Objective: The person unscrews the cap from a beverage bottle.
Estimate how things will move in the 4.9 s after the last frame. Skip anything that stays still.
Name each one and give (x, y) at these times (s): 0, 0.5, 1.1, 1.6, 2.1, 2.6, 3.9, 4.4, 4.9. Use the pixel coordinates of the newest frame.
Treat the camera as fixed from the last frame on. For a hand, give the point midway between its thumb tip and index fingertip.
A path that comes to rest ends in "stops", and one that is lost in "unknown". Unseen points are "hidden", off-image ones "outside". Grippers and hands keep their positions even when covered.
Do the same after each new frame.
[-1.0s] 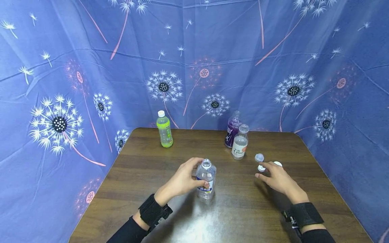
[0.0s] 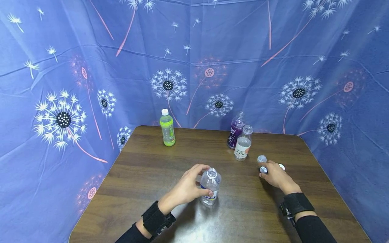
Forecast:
small white bottle cap: (263, 169) (264, 171) (257, 164) (239, 159) (222, 166) (214, 172) stops
right hand: (262, 171) (264, 174) (257, 165) (239, 161) (222, 168) (214, 176) stops

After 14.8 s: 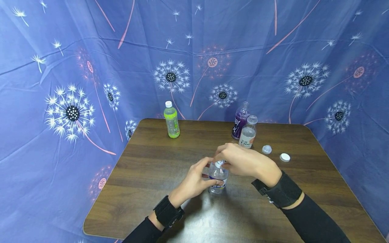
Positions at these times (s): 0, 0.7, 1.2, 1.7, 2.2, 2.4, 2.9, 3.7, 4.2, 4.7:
clear water bottle with blue label: (218, 178) (218, 176) (218, 176) (219, 177) (219, 177) (218, 177) (219, 176) (216, 174) (204, 163) (187, 157)
small white bottle cap: (219, 163) (219, 161) (219, 162) (220, 165) (221, 162) (221, 162) (220, 161) (217, 158) (202, 147) (184, 141)
left hand: (222, 174) (222, 173) (221, 174) (222, 174) (222, 174) (222, 174) (221, 174) (218, 169) (205, 158) (187, 151)
right hand: (217, 168) (220, 166) (215, 167) (220, 169) (217, 167) (217, 167) (218, 167) (225, 155) (241, 158) (254, 162)

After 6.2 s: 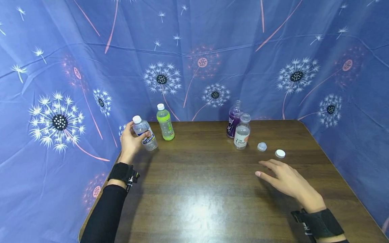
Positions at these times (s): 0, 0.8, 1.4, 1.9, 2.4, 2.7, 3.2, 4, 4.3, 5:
left hand: (140, 127) (139, 129) (137, 129) (134, 129) (140, 131) (153, 130) (183, 131) (225, 134) (235, 134) (242, 132)
right hand: (261, 169) (261, 171) (261, 172) (260, 173) (261, 170) (261, 172) (263, 172) (267, 172) (266, 170) (257, 159)

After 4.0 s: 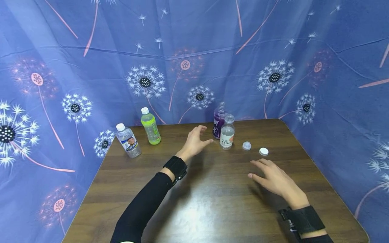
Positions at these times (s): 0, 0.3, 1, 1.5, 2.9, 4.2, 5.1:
clear wide-mouth bottle with white and orange label: (227, 133) (227, 133) (228, 133) (228, 133) (216, 140) (196, 168) (193, 174)
left hand: (210, 135) (220, 134) (227, 132) (229, 131) (218, 137) (198, 165) (194, 173)
right hand: (252, 170) (252, 168) (242, 158) (242, 157) (241, 151) (227, 153) (238, 147)

